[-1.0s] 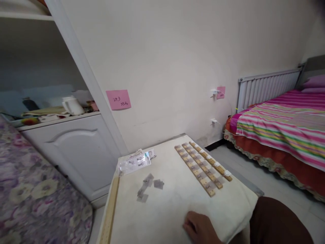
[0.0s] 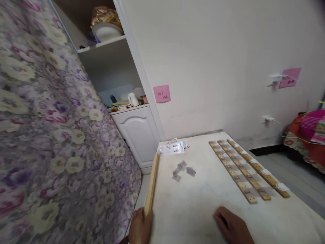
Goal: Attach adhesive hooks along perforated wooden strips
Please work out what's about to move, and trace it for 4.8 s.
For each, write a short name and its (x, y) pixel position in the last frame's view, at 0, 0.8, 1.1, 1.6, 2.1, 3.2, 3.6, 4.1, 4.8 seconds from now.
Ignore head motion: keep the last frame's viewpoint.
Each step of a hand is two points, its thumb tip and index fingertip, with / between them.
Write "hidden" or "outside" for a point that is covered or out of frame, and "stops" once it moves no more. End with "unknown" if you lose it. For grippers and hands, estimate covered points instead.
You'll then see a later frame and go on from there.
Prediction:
perforated wooden strip: (152, 182) (189, 210) (188, 208) (183, 202) (181, 208) (174, 202) stops
clear adhesive hook: (190, 170) (190, 170) (190, 170) (190, 170) (190, 170) (189, 170) (184, 176) (173, 189) (167, 203)
left hand: (149, 210)/(148, 211) (167, 219)/(171, 212) (167, 218)/(172, 210) (164, 215)/(167, 203) (147, 220)/(150, 207) (141, 197)/(143, 195) (147, 199)/(149, 196) (160, 197)/(162, 191) (158, 199)/(158, 197)
right hand: (215, 215)/(218, 222) (236, 218)/(234, 206) (230, 218)/(226, 208) (217, 209)/(211, 199) (218, 212)/(213, 201) (192, 170)/(192, 172) (189, 178)/(187, 180) (178, 191)/(174, 192) (172, 198)/(170, 199)

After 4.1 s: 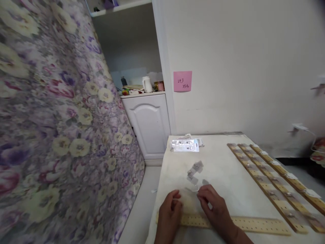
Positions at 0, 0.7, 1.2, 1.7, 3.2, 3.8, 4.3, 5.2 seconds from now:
clear adhesive hook: (192, 192) (185, 207) (179, 215) (175, 217) (162, 219) (162, 221) (162, 220) (162, 218)
left hand: (180, 201)/(180, 193) (177, 203)/(176, 200) (174, 207)/(174, 203) (172, 206)/(172, 201) (160, 232)/(158, 226) (159, 231)/(160, 227) (159, 231)/(161, 227) (158, 229)/(161, 228)
right hand: (202, 198)/(197, 198) (196, 205)/(193, 206) (179, 205)/(183, 208) (177, 208)/(182, 209) (165, 209)/(166, 209) (167, 211)/(167, 210) (167, 211)/(167, 210) (164, 219)/(166, 210)

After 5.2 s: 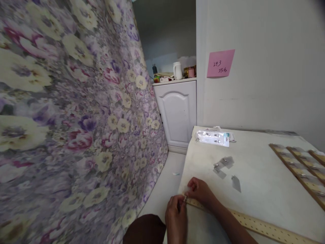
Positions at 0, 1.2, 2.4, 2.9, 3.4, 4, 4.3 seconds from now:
perforated wooden strip: (241, 219) (241, 219) (251, 217) (230, 209) stops
clear adhesive hook: (186, 194) (187, 192) (193, 174) stops
clear adhesive hook: (236, 184) (236, 184) (236, 184) (236, 178) (233, 175) (204, 179) (203, 181)
left hand: (183, 201)/(185, 201) (182, 196)/(182, 196) (187, 192)/(186, 188) unknown
right hand: (188, 195)/(189, 189) (191, 192)/(193, 184) (245, 217)/(240, 208) (237, 187)/(239, 183) (238, 177)/(241, 182) (206, 179)/(206, 179) (207, 180)/(205, 181)

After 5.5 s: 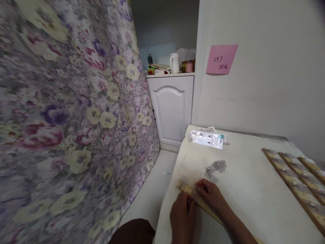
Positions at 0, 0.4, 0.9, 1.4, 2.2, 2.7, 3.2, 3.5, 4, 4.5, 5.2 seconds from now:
perforated wooden strip: (218, 218) (218, 218) (218, 218) (218, 218) (218, 218) (218, 218) (218, 218) (218, 218) (218, 218) (218, 218) (225, 217)
clear adhesive hook: (193, 192) (194, 191) (195, 192) (195, 192) (195, 190) (195, 190) (195, 190) (195, 189) (194, 190) (195, 189) (194, 172)
left hand: (192, 201)/(193, 202) (189, 203)/(192, 205) (192, 202)/(194, 197) (192, 200)/(194, 196) (192, 199)/(194, 193) (193, 199)/(195, 195) (192, 199)/(193, 192) (186, 196)/(187, 191) (189, 203)/(193, 195) (188, 202)/(192, 197) (186, 198)/(185, 191)
right hand: (199, 188)/(197, 189) (199, 188)/(197, 189) (199, 188)/(198, 189) (199, 187)/(197, 189) (200, 187)/(198, 187) (197, 191)/(197, 187) (196, 192)/(197, 186) (196, 190)/(198, 186) (196, 191)/(197, 185) (196, 191)/(196, 185) (234, 231)/(231, 221)

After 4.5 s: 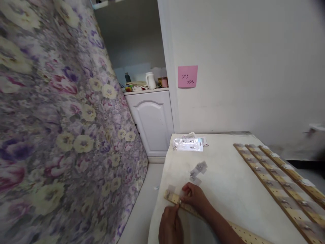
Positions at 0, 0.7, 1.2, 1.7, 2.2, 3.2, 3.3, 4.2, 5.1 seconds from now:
perforated wooden strip: (211, 220) (213, 219) (204, 207) (200, 206) stops
clear adhesive hook: (182, 197) (179, 181) stops
clear adhesive hook: (197, 181) (197, 181) (197, 181) (197, 181) (196, 179) (193, 178) (190, 181) (185, 189) (187, 190)
left hand: (176, 213)/(180, 206) (173, 209)/(173, 203) (175, 212)/(175, 206) (177, 212)/(179, 207) (180, 211)/(182, 207) (181, 211)/(183, 207) (181, 209)/(184, 205) (184, 200)/(186, 199) (187, 202)/(191, 203)
right hand: (183, 200)/(183, 193) (218, 227)/(215, 219) (202, 211)/(204, 208) (200, 184)/(201, 182) (202, 182)/(201, 180) (198, 179)/(198, 179) (197, 180)/(196, 179) (191, 184)/(188, 186) (191, 186)/(189, 185)

